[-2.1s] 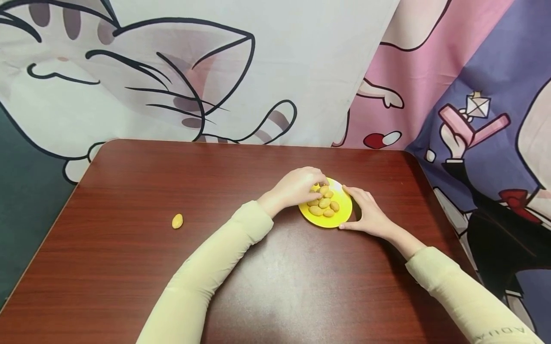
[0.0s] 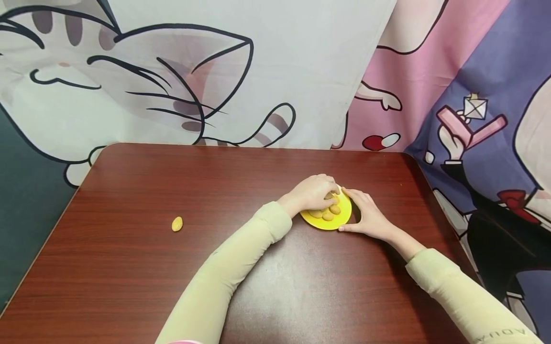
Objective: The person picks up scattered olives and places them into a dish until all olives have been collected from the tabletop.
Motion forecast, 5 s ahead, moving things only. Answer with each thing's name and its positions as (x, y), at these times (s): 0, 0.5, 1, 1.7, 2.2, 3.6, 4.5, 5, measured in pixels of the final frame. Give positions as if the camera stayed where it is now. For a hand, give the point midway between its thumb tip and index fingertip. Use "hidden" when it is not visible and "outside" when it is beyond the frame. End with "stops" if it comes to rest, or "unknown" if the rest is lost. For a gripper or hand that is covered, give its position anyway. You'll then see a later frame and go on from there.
left hand: (337, 198) (322, 189) (297, 185) (245, 184) (214, 191) (178, 223) (176, 224) (182, 219)

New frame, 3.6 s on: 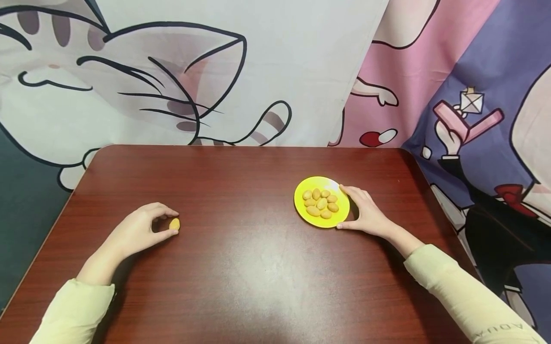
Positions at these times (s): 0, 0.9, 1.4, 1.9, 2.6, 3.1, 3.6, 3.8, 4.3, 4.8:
yellow olive: (174, 225) (175, 223) (180, 218) (204, 204) (240, 194) (272, 190) (298, 185) (303, 182) (311, 183) hidden
left hand: (175, 225) (173, 226) (179, 221) (201, 207) (239, 196) (272, 191) (298, 187) (303, 183) (311, 184) unknown

